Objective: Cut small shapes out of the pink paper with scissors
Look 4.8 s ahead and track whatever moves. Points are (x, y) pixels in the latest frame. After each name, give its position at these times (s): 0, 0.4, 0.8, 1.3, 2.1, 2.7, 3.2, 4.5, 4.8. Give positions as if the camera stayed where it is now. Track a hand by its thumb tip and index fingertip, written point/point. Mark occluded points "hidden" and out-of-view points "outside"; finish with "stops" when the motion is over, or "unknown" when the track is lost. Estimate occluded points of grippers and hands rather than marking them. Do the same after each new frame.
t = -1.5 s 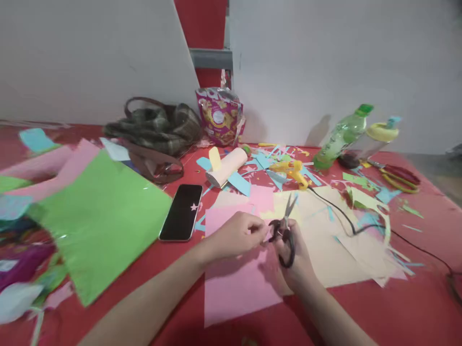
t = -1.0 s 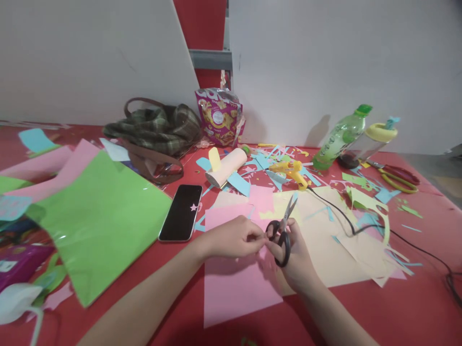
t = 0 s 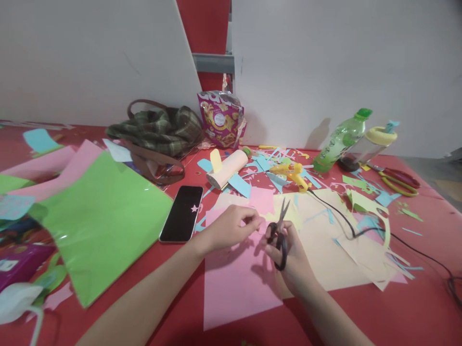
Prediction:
black-handled scissors: (279, 231) (264, 241) (263, 242) (264, 242) (263, 244) (264, 244) (264, 243) (269, 240) (269, 240)
right hand: (265, 246)/(280, 235) (268, 264)/(266, 248) (274, 263)/(265, 248) (275, 264)/(266, 249) (273, 258)/(268, 252) (272, 257)/(270, 251) (273, 257)/(270, 251) (274, 251)/(271, 249) (275, 252)/(271, 250)

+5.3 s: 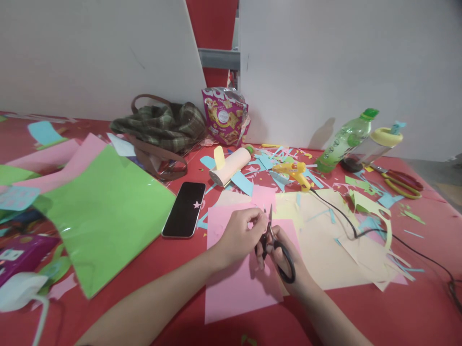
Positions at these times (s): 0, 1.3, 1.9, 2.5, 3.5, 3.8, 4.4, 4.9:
black-handled scissors: (271, 238) (271, 239) (272, 236) (294, 229) (284, 233) (284, 233) (292, 229) (288, 232)
small pink paper piece: (266, 217) (268, 220) (269, 222) (274, 235) (268, 242) (268, 243) (272, 235) (268, 227)
left hand: (268, 218)/(262, 234) (269, 220)/(263, 239) (270, 219)/(262, 238) (270, 237)/(256, 244) (264, 240)/(260, 252) (264, 240)/(259, 252) (271, 235)/(266, 249) (267, 224)/(259, 237)
right hand: (277, 249)/(272, 250) (270, 247)/(270, 249) (271, 242)/(275, 244) (275, 239)/(287, 232) (267, 243)/(281, 239) (268, 243)/(281, 238) (273, 238)/(287, 232) (271, 240)/(284, 237)

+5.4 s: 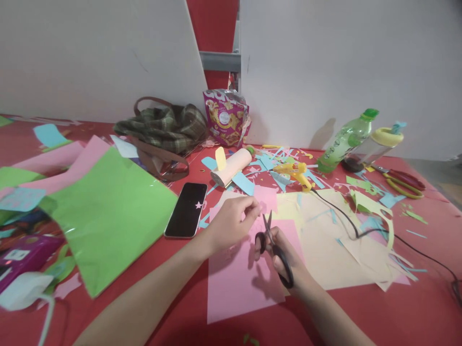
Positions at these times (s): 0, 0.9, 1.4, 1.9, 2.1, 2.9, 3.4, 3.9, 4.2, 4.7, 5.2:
small pink paper piece: (262, 208) (267, 214) (268, 214) (270, 214) (270, 214) (268, 213) (265, 214) (266, 214) (267, 216) stops
left hand: (261, 207)/(256, 220) (264, 215)/(259, 228) (265, 215)/(260, 228) (268, 214)/(263, 228) (268, 214)/(262, 229) (266, 213)/(260, 227) (264, 214)/(257, 229) (265, 215)/(260, 231) (266, 215)/(260, 231) (266, 217)/(263, 231) (268, 218)/(266, 233)

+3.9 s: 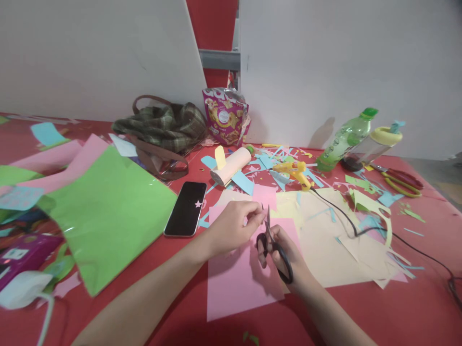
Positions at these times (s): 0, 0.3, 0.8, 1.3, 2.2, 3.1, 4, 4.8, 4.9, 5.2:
black-handled scissors: (269, 237) (271, 237) (272, 236) (272, 236) (273, 237) (274, 238) (280, 232) (291, 228) (290, 229) (293, 227)
small pink paper piece: (265, 212) (266, 214) (269, 214) (269, 215) (270, 219) (272, 223) (274, 231) (273, 237) (272, 238) (273, 234)
left hand: (264, 213)/(259, 230) (265, 213)/(260, 229) (266, 216)/(262, 229) (268, 216)/(265, 231) (270, 221)/(267, 235) (270, 221)/(266, 238) (271, 226)/(266, 239) (269, 238)/(262, 248) (267, 236)/(264, 246) (262, 227)/(260, 236)
right hand: (276, 252)/(273, 247) (278, 252)/(274, 248) (278, 250)/(275, 248) (277, 249)/(274, 248) (278, 250)/(272, 248) (276, 247)/(268, 247) (279, 238)/(279, 240) (274, 240)/(286, 233) (272, 241)/(285, 233) (275, 236)/(290, 233)

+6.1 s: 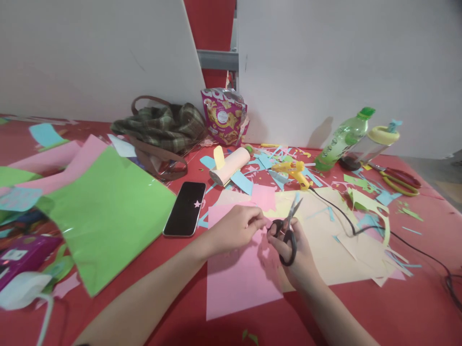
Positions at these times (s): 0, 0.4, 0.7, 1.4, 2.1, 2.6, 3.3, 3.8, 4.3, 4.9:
black-handled scissors: (287, 228) (266, 238) (265, 239) (264, 238) (264, 240) (264, 241) (265, 240) (266, 238) (267, 237) (268, 234)
small pink paper piece: (266, 225) (259, 208) (260, 214) (260, 213) (258, 214) (258, 214) (259, 215) (262, 218) stops
left hand: (266, 220)/(261, 231) (256, 207)/(253, 218) (260, 212)/(253, 225) (259, 213)/(252, 226) (257, 214)/(250, 226) (257, 215)/(251, 226) (261, 216)/(254, 229) (263, 216)/(257, 229) stops
right hand: (270, 237)/(284, 233) (267, 257)/(269, 243) (272, 255)/(268, 245) (271, 254)/(268, 245) (269, 253)/(268, 248) (267, 251)/(269, 247) (268, 252)/(270, 247) (273, 251)/(272, 245) (276, 249)/(272, 248) (275, 246)/(271, 245)

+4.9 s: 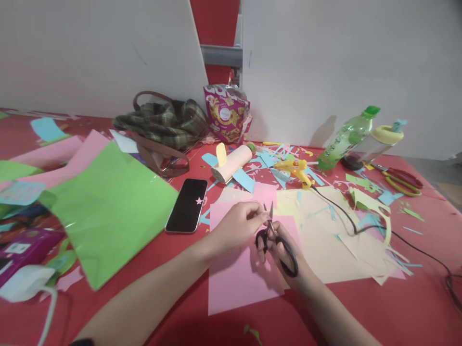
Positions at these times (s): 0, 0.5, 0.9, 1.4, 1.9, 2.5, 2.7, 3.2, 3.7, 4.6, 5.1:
black-handled scissors: (271, 232) (272, 232) (272, 233) (272, 233) (289, 223) (290, 227) (289, 227) (291, 226) (282, 228) (267, 237) (267, 237)
small pink paper piece: (268, 216) (269, 216) (270, 216) (270, 217) (274, 228) (272, 238) (270, 237) (274, 232) (265, 220) (263, 213) (263, 213)
left hand: (268, 214)/(260, 227) (272, 214)/(265, 229) (271, 214)/(265, 230) (271, 214)/(265, 231) (274, 221)/(271, 236) (271, 237)/(265, 248) (269, 229)/(265, 240) (272, 232)/(268, 242) (265, 216)/(261, 227) (261, 211)/(257, 223) (260, 211)/(257, 223)
right hand: (278, 243)/(274, 243) (278, 243)/(274, 243) (276, 244)/(275, 242) (274, 244)/(275, 243) (283, 231)/(288, 233) (273, 239)/(286, 232) (271, 239)/(284, 232) (273, 235)/(288, 231) (270, 237)/(281, 234) (274, 250)/(272, 244) (274, 250)/(272, 244)

